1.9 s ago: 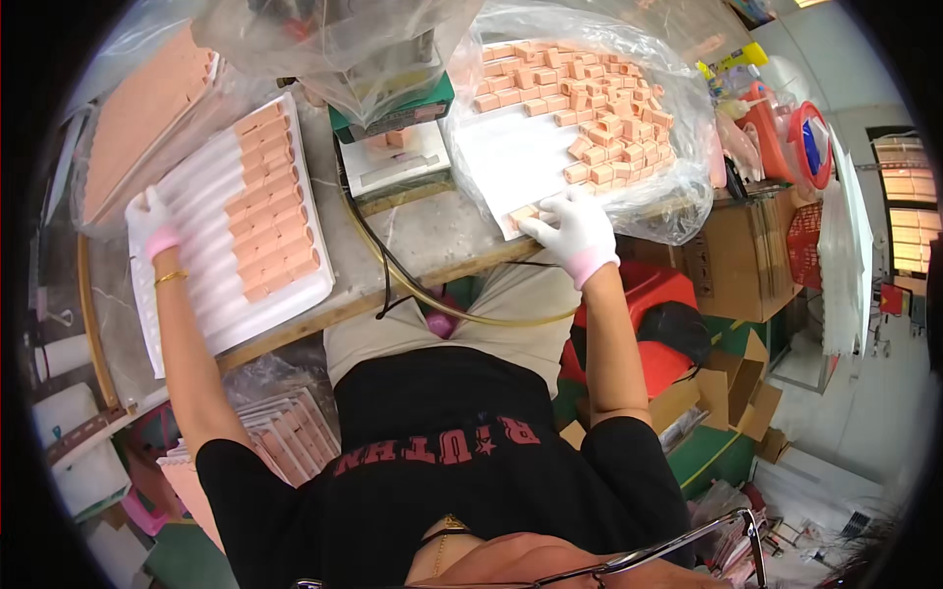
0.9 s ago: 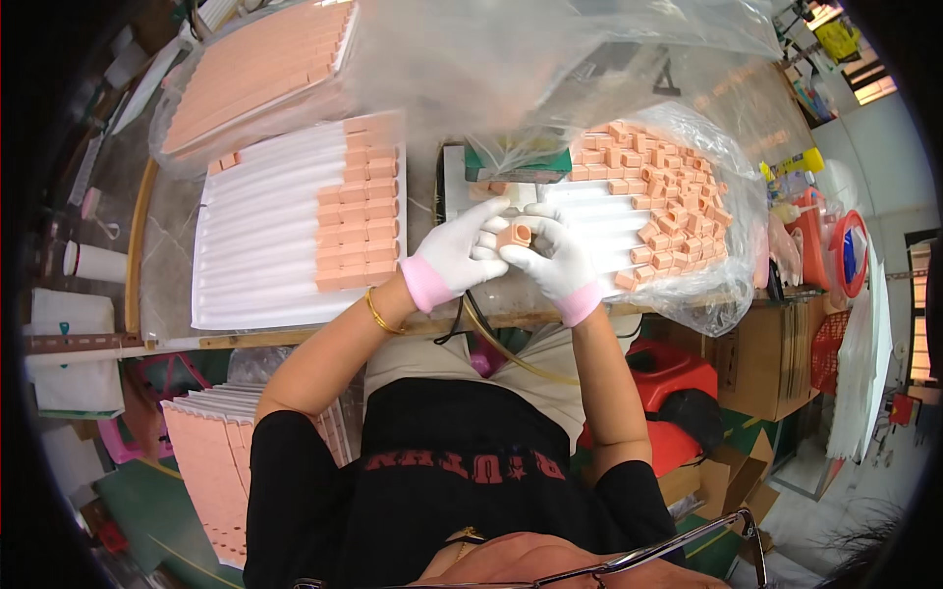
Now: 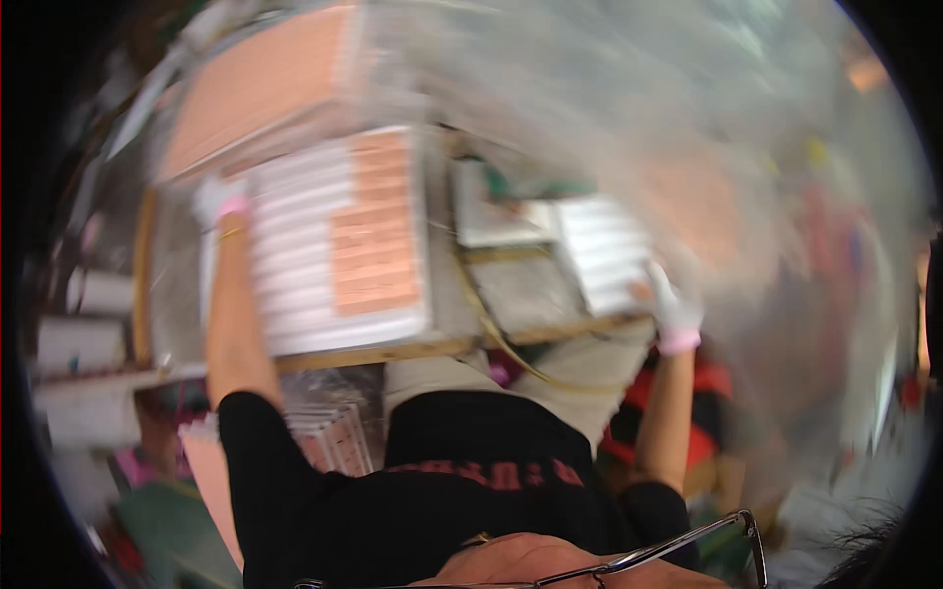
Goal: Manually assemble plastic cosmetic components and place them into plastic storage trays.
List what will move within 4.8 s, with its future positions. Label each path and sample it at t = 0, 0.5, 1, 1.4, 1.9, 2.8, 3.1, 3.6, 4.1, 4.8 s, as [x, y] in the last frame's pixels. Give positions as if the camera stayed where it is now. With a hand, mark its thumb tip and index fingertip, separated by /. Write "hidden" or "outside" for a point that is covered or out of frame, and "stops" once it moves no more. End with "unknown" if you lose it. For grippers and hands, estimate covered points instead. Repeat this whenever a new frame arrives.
pink cosmetic shell: [249, 180] [265, 174] [458, 227] [504, 278] [543, 211] hidden hidden hidden hidden hidden
pink cosmetic insert: [641, 290] [643, 290] [549, 260] [519, 281] [544, 212] hidden hidden hidden hidden hidden
pink cosmetic shell: hidden hidden [417, 191] [417, 191] [414, 190] [519, 255] [526, 254] hidden hidden hidden
pink cosmetic insert: hidden hidden hidden hidden hidden [578, 238] [540, 251] hidden hidden hidden
row of assembled pink cosmetic parts: hidden hidden hidden hidden hidden hidden hidden [461, 174] [463, 174] [461, 222]
left hand: [245, 175]/[217, 179] [235, 165]/[247, 159] [424, 207]/[439, 202] [494, 262]/[495, 248] [423, 193]/[406, 163] [517, 275]/[514, 242] [522, 272]/[518, 236] [462, 200]/[443, 159] [458, 197]/[446, 158] [453, 238]/[456, 199]
right hand: [651, 267]/[664, 249] [638, 295]/[648, 283] [538, 270]/[540, 243] [510, 287]/[510, 252] [536, 219]/[551, 204] [586, 245]/[586, 222] [537, 278]/[539, 238] [514, 212]/[522, 191] [524, 216]/[533, 191] [476, 245]/[479, 214]

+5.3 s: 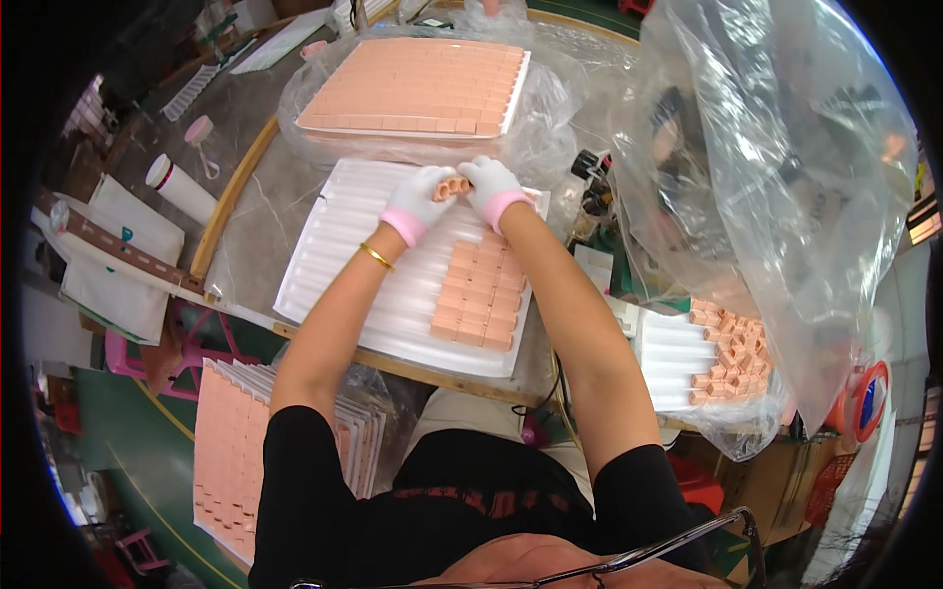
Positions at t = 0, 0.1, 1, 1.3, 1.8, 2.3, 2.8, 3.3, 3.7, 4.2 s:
row of assembled pink cosmetic parts: [452, 187] [456, 194] [481, 192] hidden hidden hidden hidden hidden hidden hidden
pink cosmetic shell: hidden hidden [481, 242] [506, 305] [485, 351] [489, 361] stops
left hand: [448, 195]/[452, 171] [450, 204]/[457, 178] [469, 183]/[482, 172] [482, 182]/[488, 167] [487, 179]/[481, 157] [460, 178]/[466, 168] [475, 183]/[460, 169] [483, 179]/[467, 169] [480, 170]/[477, 161] [445, 163]/[447, 152]
right hand: [468, 187]/[460, 171] [471, 190]/[457, 175] [489, 258]/[494, 237] [513, 322]/[516, 299] [498, 373]/[496, 348] [545, 377]/[549, 356] [538, 378]/[543, 358] [542, 383]/[546, 364] [547, 388]/[549, 369] [525, 378]/[532, 343]

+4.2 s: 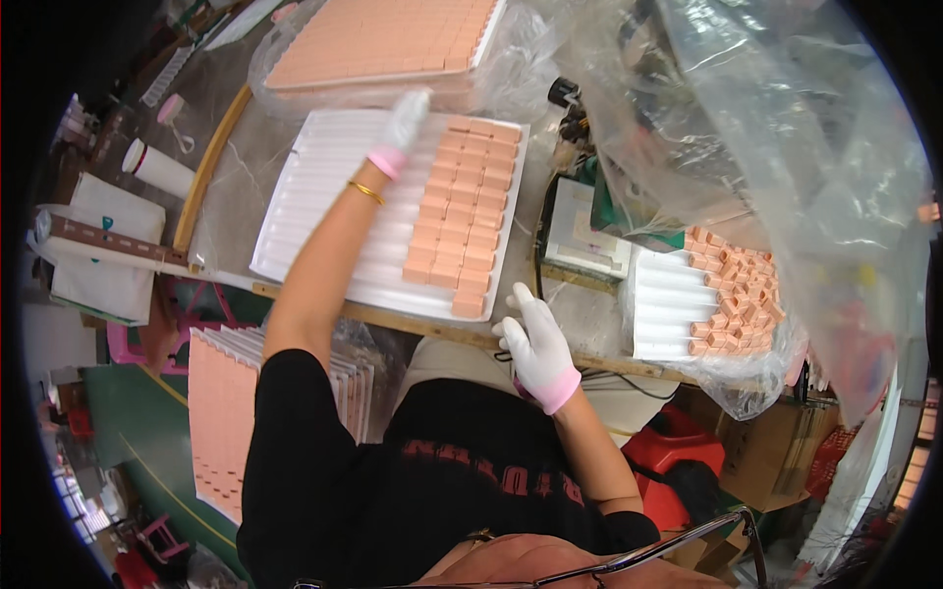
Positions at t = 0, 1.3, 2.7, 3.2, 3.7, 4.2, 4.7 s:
white ribbed plastic tray: [392, 211] [362, 190] [246, 453] [246, 452] [245, 442] [239, 446] [239, 446]
left hand: [420, 105]/[424, 95] [297, 94]/[301, 98] [197, 498]/[206, 493] [205, 508]/[219, 522] [215, 502]/[205, 509] [422, 209]/[428, 196] [611, 176]/[614, 169]
right hand: [509, 324]/[517, 286] [512, 280]/[501, 250] [285, 386]/[276, 380] [281, 388]/[267, 383] [288, 378]/[283, 371] [466, 355]/[457, 331] [700, 285]/[706, 271]

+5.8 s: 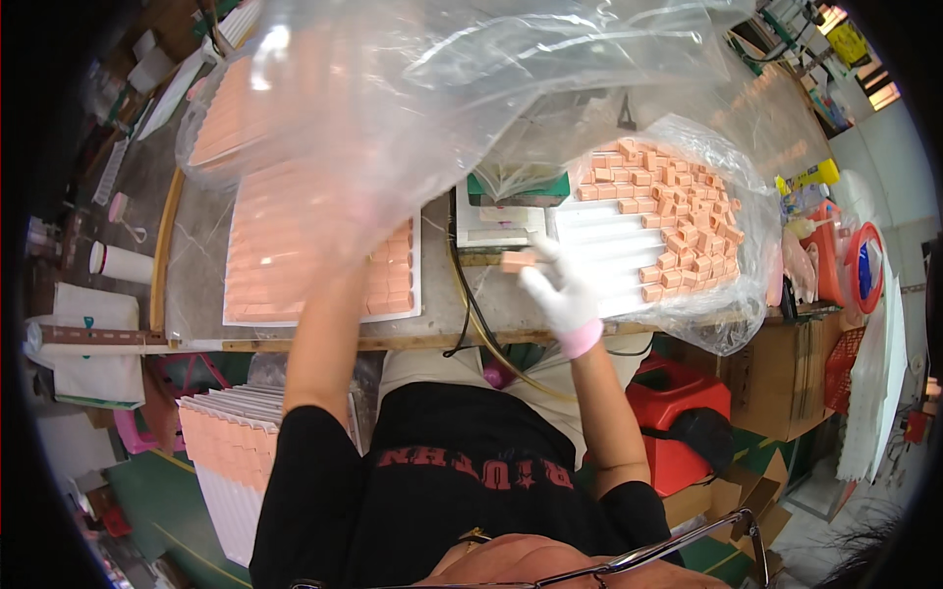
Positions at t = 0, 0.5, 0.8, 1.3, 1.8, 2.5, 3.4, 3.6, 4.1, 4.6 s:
pink cosmetic shell: hidden [486, 265] [484, 274] [459, 255] [482, 250] [512, 251] hidden hidden hidden hidden
pink cosmetic insert: [517, 261] [501, 249] [529, 234] hidden hidden hidden hidden hidden hidden hidden
pink cosmetic insert: hidden hidden hidden hidden [578, 188] [525, 247] hidden hidden hidden hidden
pink cosmetic shell: hidden hidden hidden hidden hidden hidden hidden [422, 159] [507, 242] [511, 205]
pink cosmetic insert: hidden hidden hidden hidden hidden hidden [604, 200] [559, 215] [520, 241] [511, 205]
left hand: [422, 157]/[428, 144] [481, 242]/[504, 235] [484, 254]/[502, 242] [467, 271]/[465, 242] [489, 267]/[486, 236] [511, 270]/[511, 241] [384, 129]/[381, 125] [403, 174]/[404, 163] [493, 240]/[505, 222] [394, 175]/[395, 162]
right hand: [525, 272]/[531, 244] [505, 272]/[514, 239] [512, 245]/[519, 227] [557, 200]/[565, 198] [593, 186]/[589, 182] [511, 269]/[519, 233] [603, 204]/[609, 185] [550, 225]/[553, 199] [513, 266]/[517, 232] [510, 207]/[527, 188]

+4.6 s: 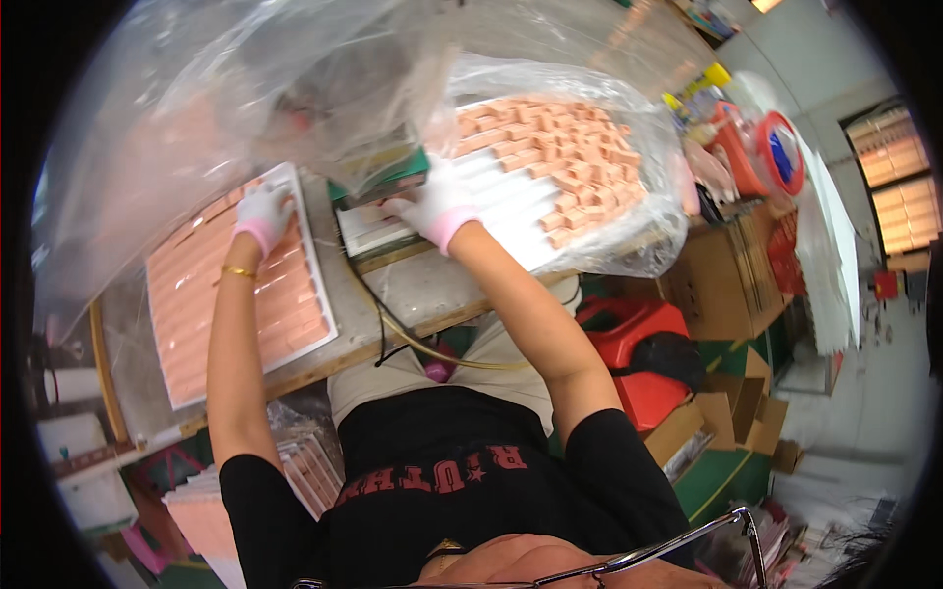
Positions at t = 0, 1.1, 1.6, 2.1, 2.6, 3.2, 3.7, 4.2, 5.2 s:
pink cosmetic shell: hidden [410, 242] [428, 193] hidden hidden hidden hidden hidden hidden
pink cosmetic insert: hidden hidden hidden [517, 151] [410, 226] [412, 238] hidden hidden hidden
row of assembled pink cosmetic parts: hidden hidden hidden hidden hidden hidden [354, 190] [350, 193] [392, 200]
left hand: [290, 203]/[288, 190] [389, 237]/[417, 224] [305, 210]/[299, 195] [302, 210]/[303, 195] [378, 228]/[387, 218] [387, 231]/[401, 216] [374, 222]/[333, 175] [365, 216]/[326, 181] [384, 211]/[355, 180]
right hand: [403, 200]/[416, 177] [426, 238]/[418, 210] [424, 196]/[436, 177] [501, 172]/[521, 156] [403, 240]/[409, 210] [405, 256]/[406, 230] [404, 207]/[407, 178] [397, 208]/[404, 178] [398, 217]/[394, 196]

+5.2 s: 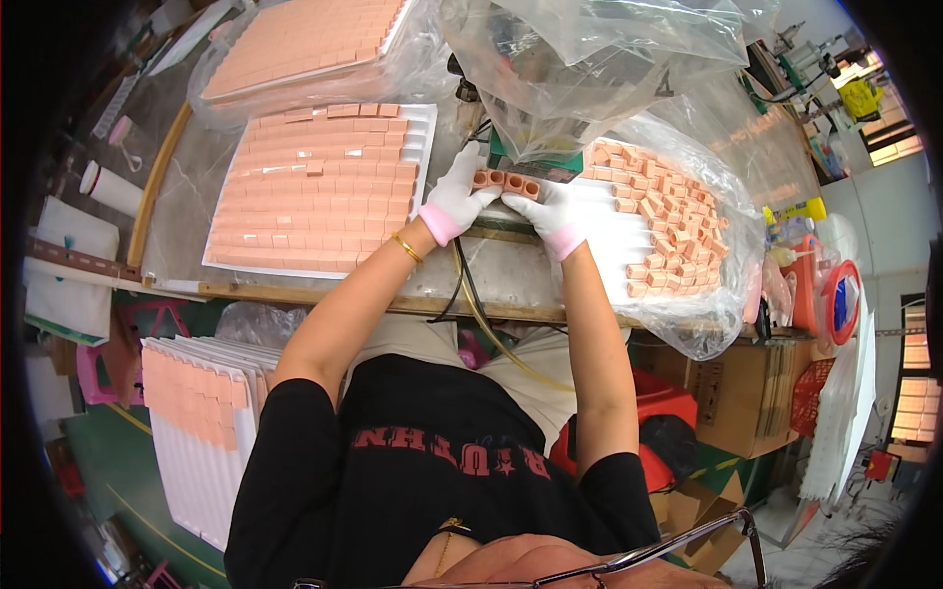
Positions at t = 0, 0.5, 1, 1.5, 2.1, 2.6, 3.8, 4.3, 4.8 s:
row of assembled pink cosmetic parts: [505, 183] [491, 210] [161, 412] [202, 424] [188, 454] [188, 454] [188, 454] hidden hidden
pair of assembled pink cosmetic parts: hidden hidden [380, 251] [295, 330] [245, 412] [238, 444] [253, 426] hidden hidden
left hand: [495, 188]/[480, 150] [475, 219]/[474, 198] [170, 418]/[162, 410] [207, 432]/[186, 415] [226, 445]/[221, 429] [240, 454]/[225, 447] [183, 494]/[175, 467] [170, 476]/[154, 461] [392, 131]/[396, 120]
right hand: [505, 200]/[506, 180] [504, 230]/[505, 209] [368, 277]/[363, 241] [284, 353]/[274, 326] [243, 437]/[227, 418] [241, 430]/[213, 416] [249, 356]/[241, 345] [282, 348]/[272, 336] [521, 275]/[513, 259]

